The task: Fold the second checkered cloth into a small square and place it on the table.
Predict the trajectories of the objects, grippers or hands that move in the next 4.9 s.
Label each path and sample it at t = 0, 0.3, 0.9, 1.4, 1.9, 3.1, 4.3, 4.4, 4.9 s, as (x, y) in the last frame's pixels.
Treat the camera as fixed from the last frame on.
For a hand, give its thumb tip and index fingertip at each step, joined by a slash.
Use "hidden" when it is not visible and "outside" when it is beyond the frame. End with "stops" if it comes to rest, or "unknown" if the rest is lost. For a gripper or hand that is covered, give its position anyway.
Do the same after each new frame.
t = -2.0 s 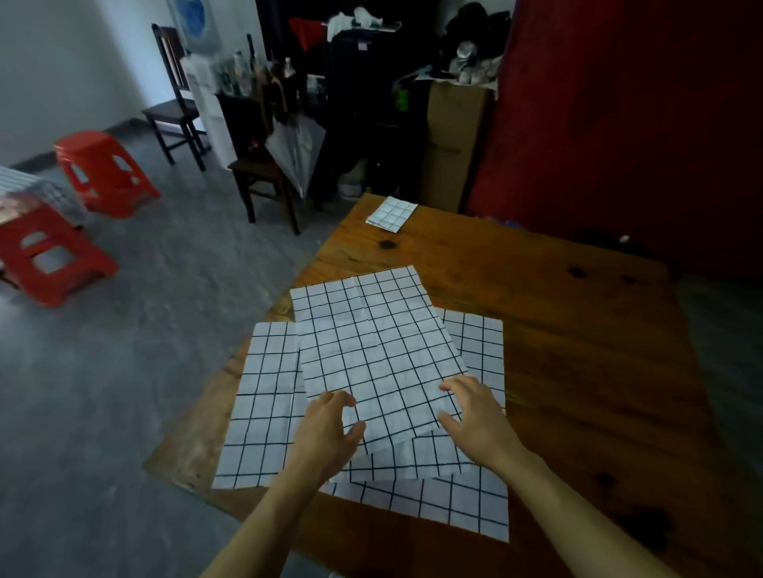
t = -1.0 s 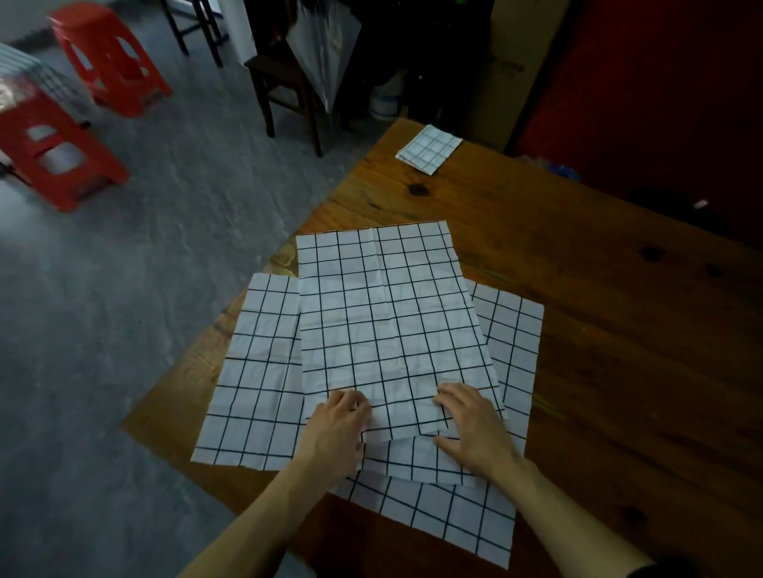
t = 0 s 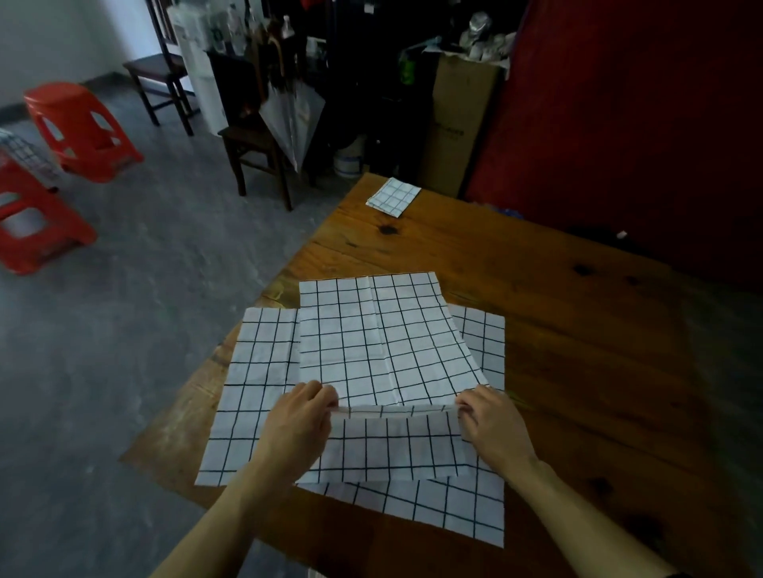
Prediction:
white checkered cloth: (384, 346) (409, 378) (463, 508) outside outside (426, 477) stops
left hand: (330, 419)/(334, 409) (339, 443)/(339, 437) outside outside (311, 547)/(313, 554) (360, 386)/(357, 373) (346, 549)/(365, 516) (346, 544)/(365, 516) (347, 517)/(351, 525)
right hand: (459, 409)/(455, 410) (490, 455)/(487, 455) (554, 567)/(549, 559) outside outside (498, 411)/(499, 394) outside/(460, 531) (457, 574)/(462, 531) (458, 556)/(462, 523)

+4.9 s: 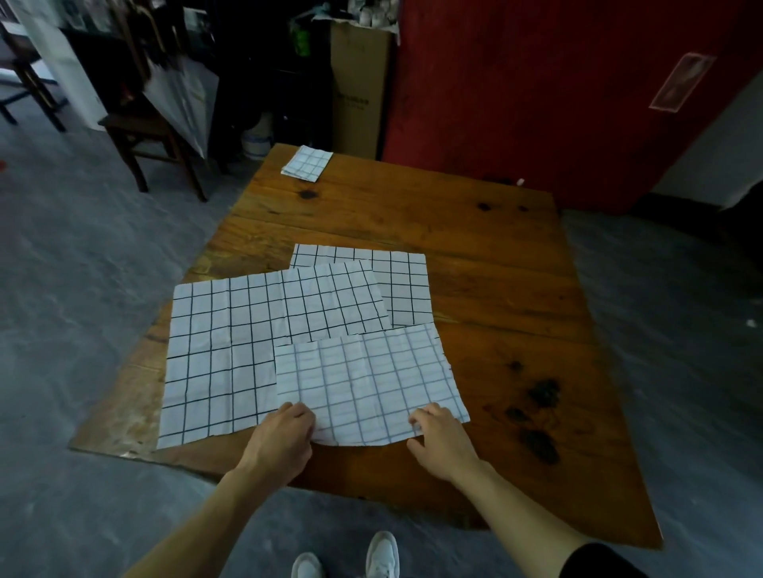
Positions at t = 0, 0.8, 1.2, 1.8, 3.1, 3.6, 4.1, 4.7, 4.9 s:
white checkered cloth: (367, 386) (428, 371) (393, 380) (363, 386) (374, 348) (368, 355) (370, 359) stops
left hand: (309, 433)/(313, 437) (387, 410)/(384, 378) (341, 386)/(334, 388) (285, 362)/(274, 359) (328, 331)/(336, 325) (344, 354)/(345, 322) (371, 346)/(367, 319) (364, 364)/(362, 327) (354, 387)/(348, 356)
right hand: (407, 436)/(407, 413) (397, 395)/(393, 397) (429, 375)/(429, 382) (440, 374)/(435, 359) (420, 357)/(410, 327) (392, 353)/(397, 325) (369, 346)/(376, 325) (371, 358)/(379, 333) (372, 376)/(385, 351)

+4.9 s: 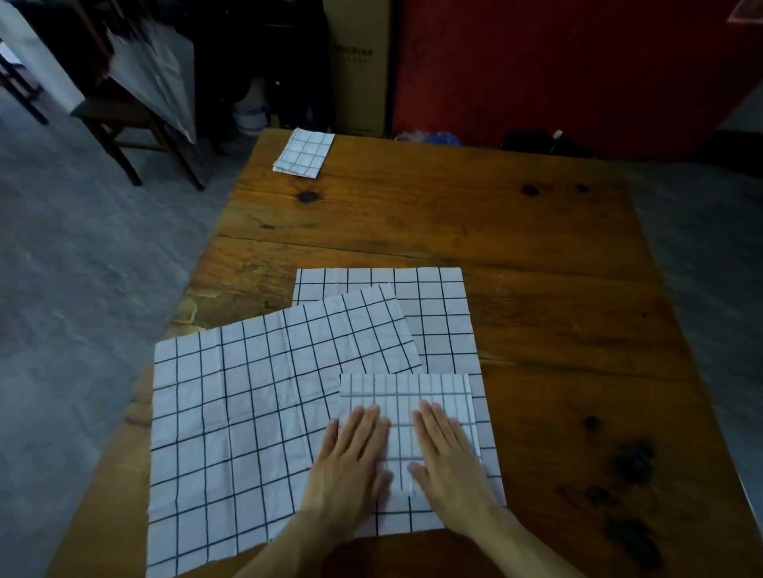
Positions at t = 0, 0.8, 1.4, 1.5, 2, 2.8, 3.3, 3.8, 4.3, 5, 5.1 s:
white checkered cloth: (403, 429) (407, 441) (406, 435) (409, 436) (377, 404) (377, 428) (370, 459) (371, 461) (371, 455) (382, 453) (382, 455)
left hand: (386, 472)/(376, 424) (387, 423)/(391, 392) (368, 389)/(378, 367) (371, 383)/(381, 373) (357, 385)/(353, 369) (316, 457)/(328, 443) (318, 447)/(311, 464) (330, 434)/(331, 428) (309, 454)/(324, 433) (338, 446)/(344, 404) (350, 445)/(362, 419)
right hand: (409, 458)/(421, 415) (423, 414)/(425, 383) (435, 403)/(428, 364) (425, 403)/(422, 368) (399, 366)/(400, 373) (430, 437)/(420, 425) (427, 446)/(422, 443) (422, 437)/(426, 434) (425, 444)/(408, 428) (415, 457)/(419, 426) (404, 463)/(404, 434)

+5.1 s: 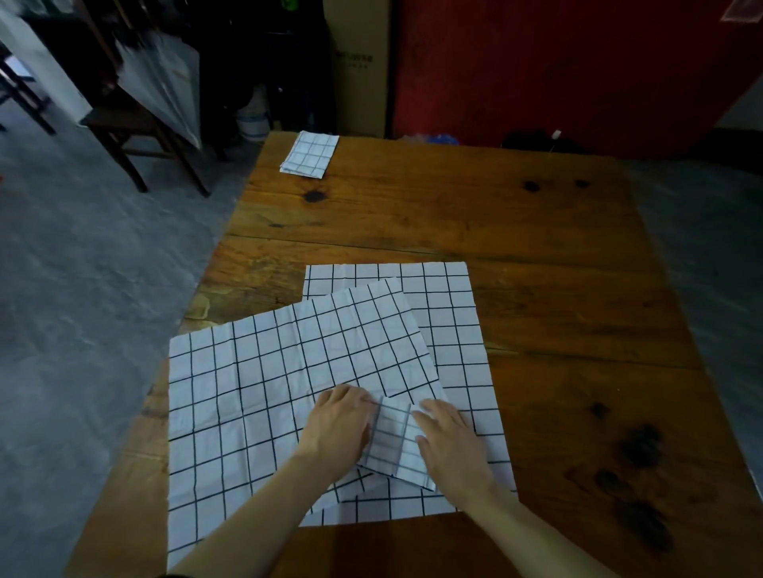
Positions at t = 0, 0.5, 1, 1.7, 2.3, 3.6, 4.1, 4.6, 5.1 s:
white checkered cloth: (393, 440) (393, 445) (387, 446) (358, 463) (383, 566) outside outside outside outside
left hand: (362, 430)/(373, 405) (367, 424)/(379, 380) (358, 402)/(360, 401) (304, 429)/(308, 427) (298, 539)/(303, 554) outside outside outside outside
right hand: (415, 448)/(414, 421) (423, 434)/(421, 402) (408, 418)/(410, 419) (392, 437)/(394, 447) (422, 527)/(425, 536) outside outside outside outside

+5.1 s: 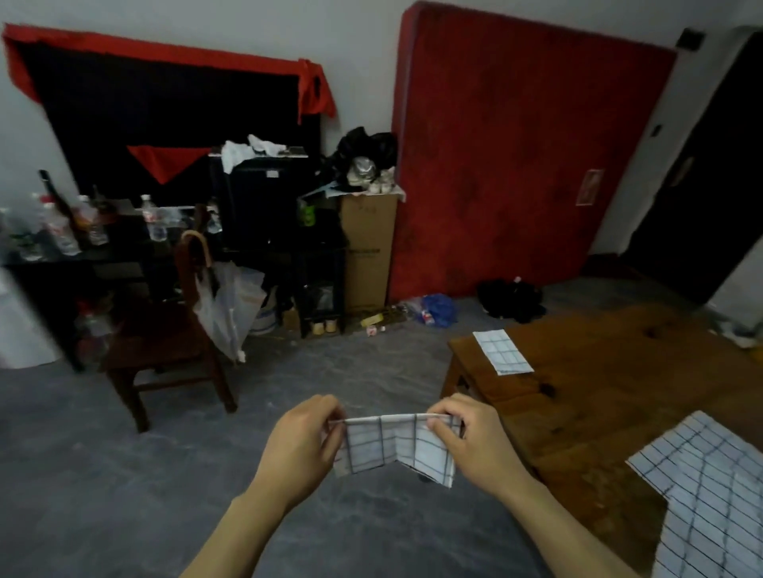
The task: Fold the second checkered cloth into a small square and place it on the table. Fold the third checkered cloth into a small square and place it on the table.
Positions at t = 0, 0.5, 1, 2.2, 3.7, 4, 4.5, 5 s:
white checkered cloth: (396, 443) (418, 320) (467, 289) (550, 308) (541, 344) stops
left hand: (340, 427)/(340, 426) (385, 299)/(386, 297) (447, 265)/(447, 262) (543, 284)/(541, 280) (534, 325)/(545, 328) (550, 316)/(561, 314) (563, 286)/(572, 285) (558, 291)/(572, 296)
right hand: (427, 420)/(427, 422) (443, 309)/(443, 310) (494, 286)/(491, 283) (577, 318)/(580, 315) (544, 342)/(569, 345) (566, 339)/(588, 342) (584, 311)/(607, 311) (558, 306)/(588, 309)

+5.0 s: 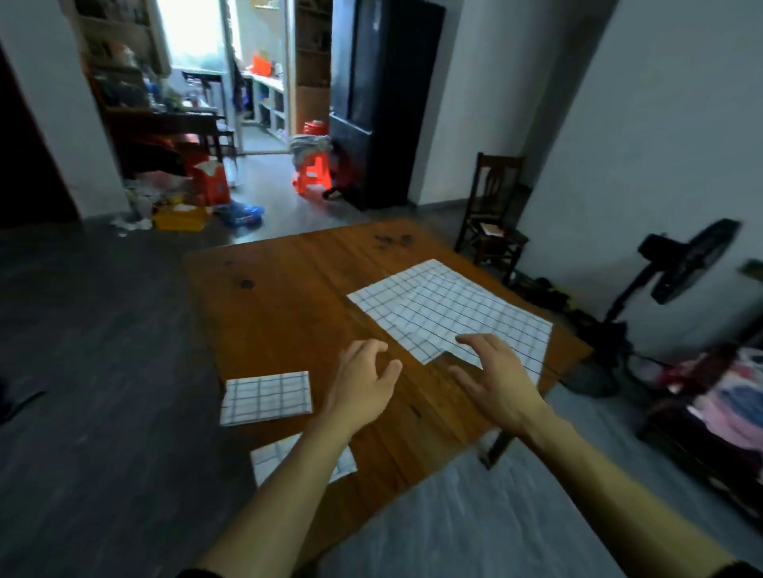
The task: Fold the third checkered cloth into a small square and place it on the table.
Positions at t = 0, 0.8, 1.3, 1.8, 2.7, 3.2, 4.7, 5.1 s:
white checkered cloth: (465, 319) (465, 319) (465, 319) (465, 319) (465, 319) (465, 319) (465, 319) (481, 330)
left hand: (398, 357)/(389, 342) outside outside (758, 346)/(736, 332) (612, 252)/(597, 248) (541, 241)/(530, 240) (557, 323)/(547, 329) (556, 327)/(552, 330)
right hand: (450, 368)/(455, 337) outside outside outside (634, 247)/(624, 241) (555, 234)/(545, 228) (540, 299)/(527, 304) (539, 302)/(527, 308)

